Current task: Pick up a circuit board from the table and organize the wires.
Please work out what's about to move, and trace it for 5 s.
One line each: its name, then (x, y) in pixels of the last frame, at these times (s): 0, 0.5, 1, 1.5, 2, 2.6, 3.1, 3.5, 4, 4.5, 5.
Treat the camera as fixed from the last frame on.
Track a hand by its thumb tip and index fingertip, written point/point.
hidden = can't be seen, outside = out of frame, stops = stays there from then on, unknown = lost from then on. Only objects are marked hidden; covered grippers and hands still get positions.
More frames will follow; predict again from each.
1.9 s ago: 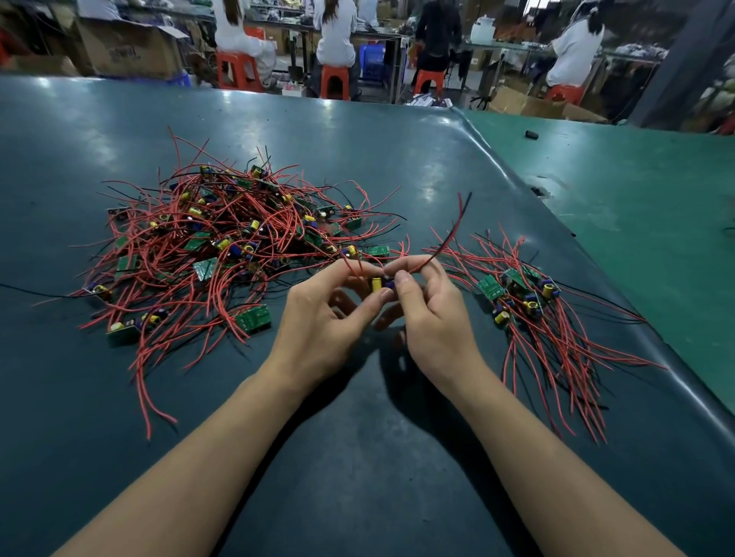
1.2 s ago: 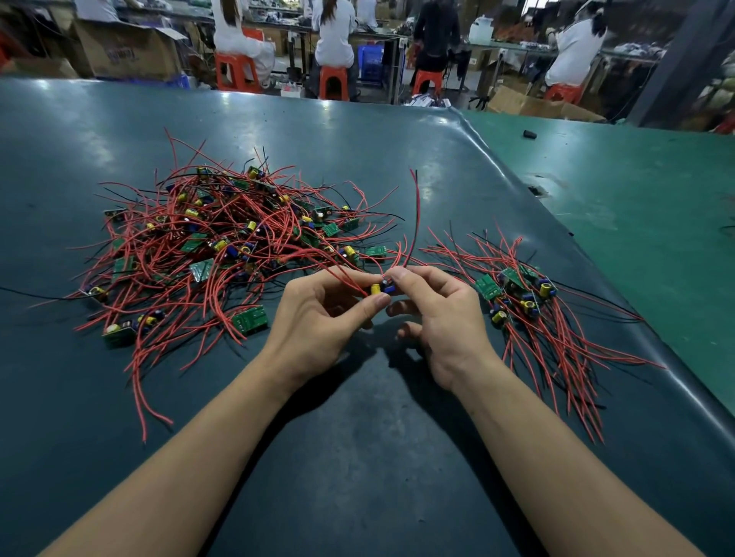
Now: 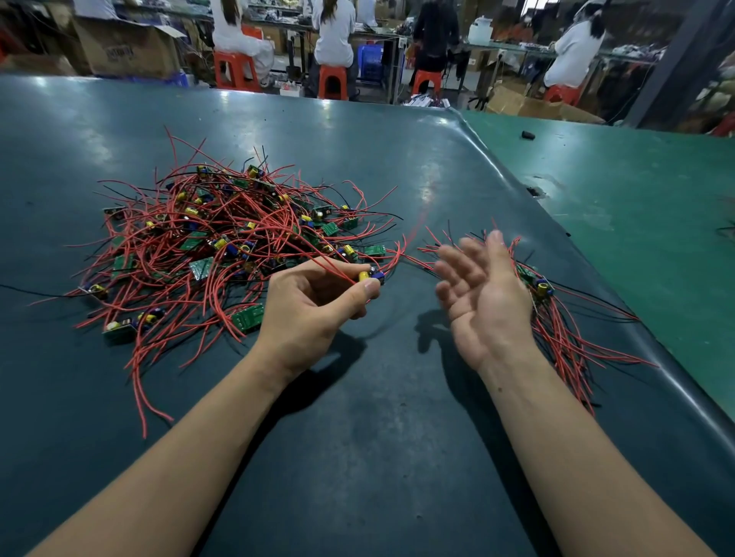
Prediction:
small green circuit board with red and black wires: (371, 277) (378, 286) (349, 265) (379, 283) (342, 263) (390, 262) (384, 274) (377, 268) (375, 269) (366, 276) (370, 280)
left hand: (375, 286)/(372, 274) (381, 295)/(378, 283) (351, 267)/(347, 264) (381, 294)/(379, 281) (352, 268)/(340, 262) (373, 272)/(368, 278) (374, 271)/(374, 274) (371, 266)/(361, 278) (368, 267)/(358, 280) (362, 268)/(350, 286) (367, 273)/(355, 292)
right hand: (481, 233)/(458, 246) (439, 251)/(438, 256) (465, 244)/(462, 253) (389, 269)/(383, 275) (497, 243)/(501, 239) (402, 263)/(398, 256) (391, 266)/(391, 275) (405, 253)/(403, 268) (450, 243)/(437, 248) (447, 246)/(433, 254) (456, 240)/(449, 252)

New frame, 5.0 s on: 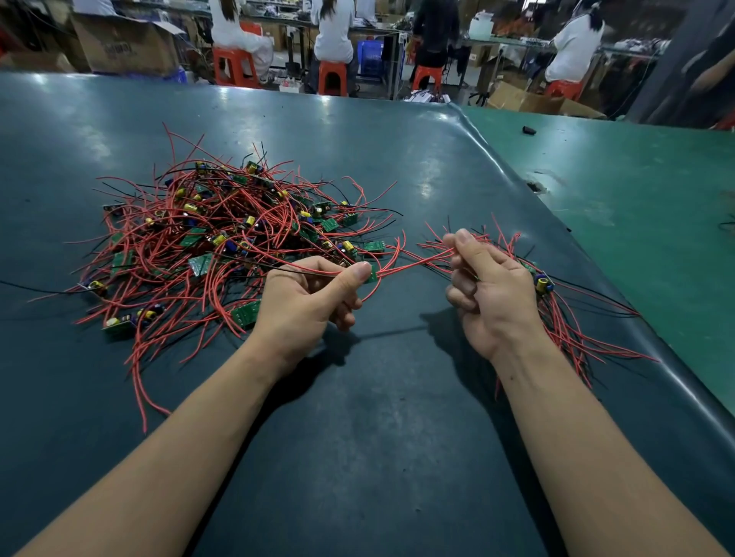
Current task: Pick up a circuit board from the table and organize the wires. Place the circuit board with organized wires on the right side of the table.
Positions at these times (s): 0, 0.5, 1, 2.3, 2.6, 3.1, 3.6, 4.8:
small green circuit board with red and black wires: (369, 274) (370, 271) (361, 260) (370, 273) (415, 245) hidden hidden hidden
small green circuit board with red and black wires: hidden hidden hidden hidden hidden (346, 271) (347, 256) (420, 244)
left hand: (366, 268)/(354, 287) (368, 268)/(357, 286) (359, 259)/(351, 258) (372, 265)/(365, 278) (367, 253)/(367, 284) (309, 277)/(293, 264) (305, 240)/(300, 247) (377, 309)/(381, 289)
right hand: (456, 234)/(448, 247) (477, 227)/(457, 241) (411, 251)/(391, 263) (346, 299)/(343, 280) (402, 253)/(398, 250) (449, 249)/(445, 264) (396, 269)/(399, 258) (427, 237)/(401, 254)

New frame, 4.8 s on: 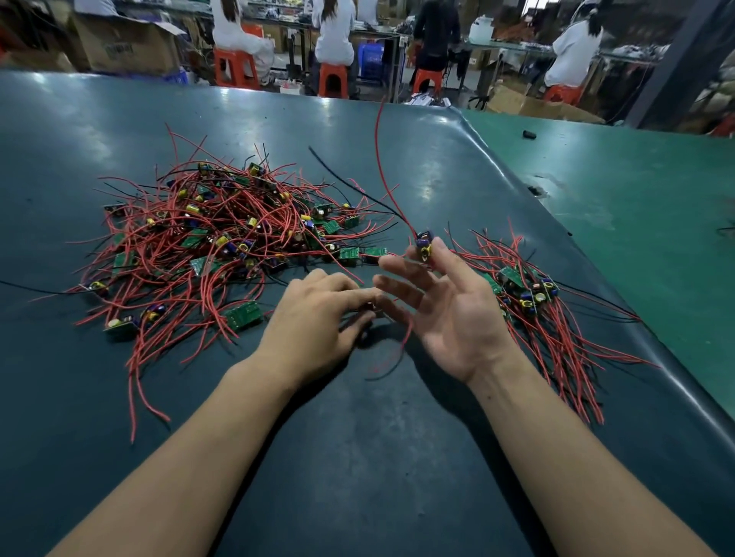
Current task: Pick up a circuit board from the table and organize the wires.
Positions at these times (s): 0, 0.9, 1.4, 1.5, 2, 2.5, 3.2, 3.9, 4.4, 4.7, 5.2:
small green circuit board with red and black wires: (424, 247) (384, 268) (350, 244) (360, 252) (348, 256) (374, 280) (378, 320) (376, 327) (377, 321) (362, 334) (331, 240)
left hand: (380, 312)/(383, 291) (394, 280)/(386, 268) (337, 243)/(347, 246) (346, 246)/(358, 249) (345, 244)/(347, 245) (374, 253)/(398, 296) (394, 311)/(394, 328) (387, 318)/(392, 339) (386, 312)/(388, 331) (381, 319)/(382, 337) (324, 230)/(341, 228)
right hand: (431, 241)/(405, 257) (394, 268)/(379, 281) (397, 257)/(397, 269) (382, 267)/(367, 267) (469, 232)/(440, 275) (393, 269)/(372, 283) (443, 244)/(433, 255) (489, 234)/(453, 254) (403, 260)/(383, 274) (489, 230)/(472, 236) (407, 250)/(376, 283)

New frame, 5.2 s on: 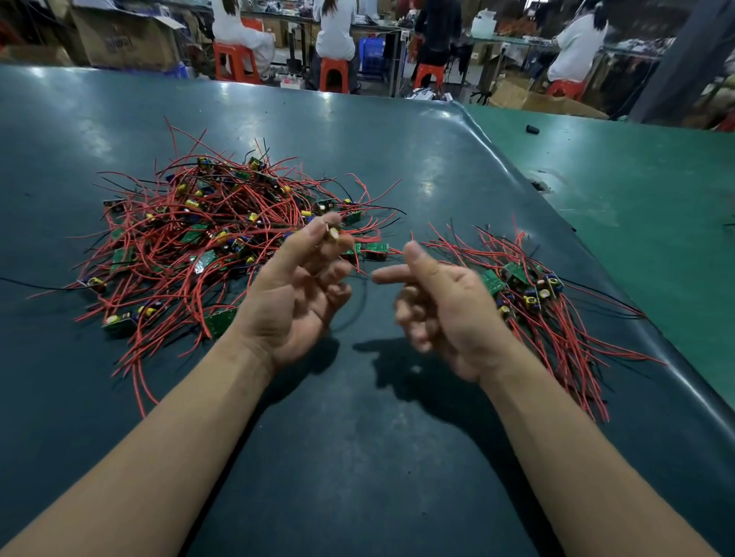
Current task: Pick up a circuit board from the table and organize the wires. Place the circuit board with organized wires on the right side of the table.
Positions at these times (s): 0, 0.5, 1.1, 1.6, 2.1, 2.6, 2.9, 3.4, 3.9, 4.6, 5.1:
small green circuit board with red and black wires: (331, 234) (378, 268) (386, 275) (375, 265) (379, 272) (354, 249) (372, 275) hidden hidden hidden hidden
small green circuit board with red and black wires: (292, 236) (292, 236) (292, 236) (292, 236) (292, 236) (292, 236) (292, 236) (292, 236) (293, 237) (381, 263) (399, 268)
left hand: (324, 225)/(341, 223) (383, 280)/(369, 268) (391, 288)/(384, 291) (380, 278)/(370, 282) (386, 285)/(374, 291) (360, 264)/(351, 265) (374, 281)/(364, 286) (334, 246)/(335, 262) (308, 255)/(287, 231) (368, 272)/(370, 258) (378, 284)/(379, 246)
right hand: (409, 245)/(377, 278) (390, 262)/(391, 274) (454, 238)/(446, 254) (497, 225)/(464, 232) (433, 235)/(415, 249) (473, 233)/(453, 227) (369, 292)/(365, 257) (504, 248)/(484, 267) (526, 255)/(473, 257) (385, 264)/(374, 262) (404, 257)/(395, 269)

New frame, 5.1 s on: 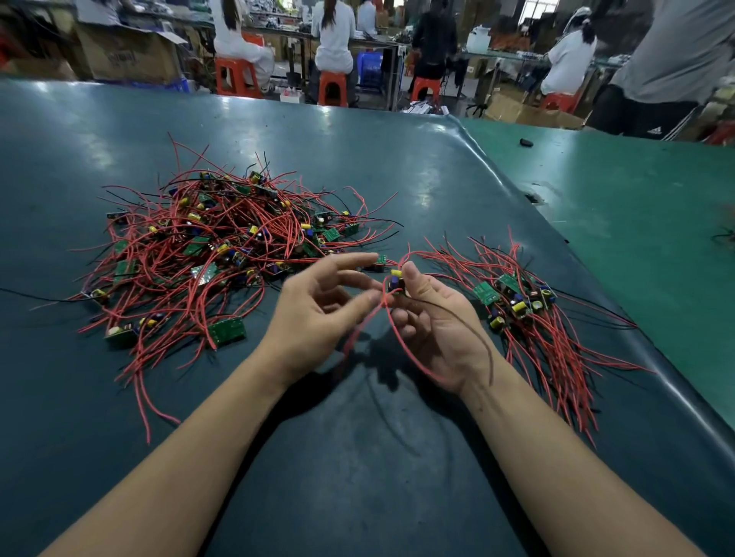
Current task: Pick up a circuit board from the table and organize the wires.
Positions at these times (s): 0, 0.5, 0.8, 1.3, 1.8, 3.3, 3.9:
small green circuit board with red and black wires: (396, 281) (374, 273) (367, 287) (380, 274) (390, 290) (361, 279) (371, 288)
left hand: (375, 295)/(377, 260) (369, 290)/(369, 268) (385, 307)/(380, 276) (346, 263)/(344, 264) (417, 355)/(403, 273) (368, 275)/(365, 273) (383, 287)/(378, 283)
right hand: (401, 270)/(393, 281) (387, 283)/(376, 264) (378, 284)/(383, 283) (398, 271)/(399, 272) (401, 272)/(403, 281) (457, 252)/(445, 254) (464, 251)/(474, 264)

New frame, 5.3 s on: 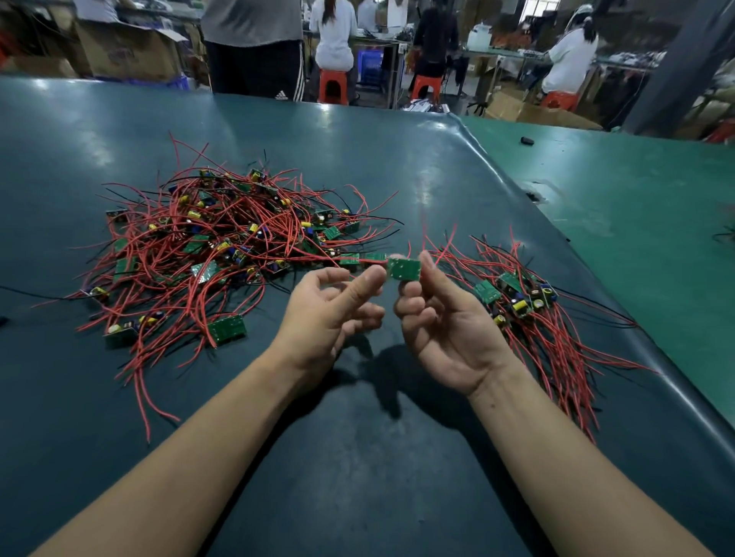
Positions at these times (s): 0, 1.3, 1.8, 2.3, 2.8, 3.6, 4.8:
small green circuit board with red and black wires: (403, 270) (369, 274) (365, 274) (358, 268) (370, 274) (372, 276) (366, 267)
left hand: (383, 261)/(368, 270) (380, 275)/(373, 270) (378, 276)/(372, 275) (371, 269)/(364, 265) (381, 277)/(373, 273) (381, 279)/(373, 272) (375, 270)/(364, 266)
right hand: (423, 257)/(399, 266) (401, 261)/(392, 266) (473, 240)/(455, 253) (473, 243)/(467, 248) (407, 260)/(402, 265) (484, 252)/(468, 256) (472, 243)/(469, 249)

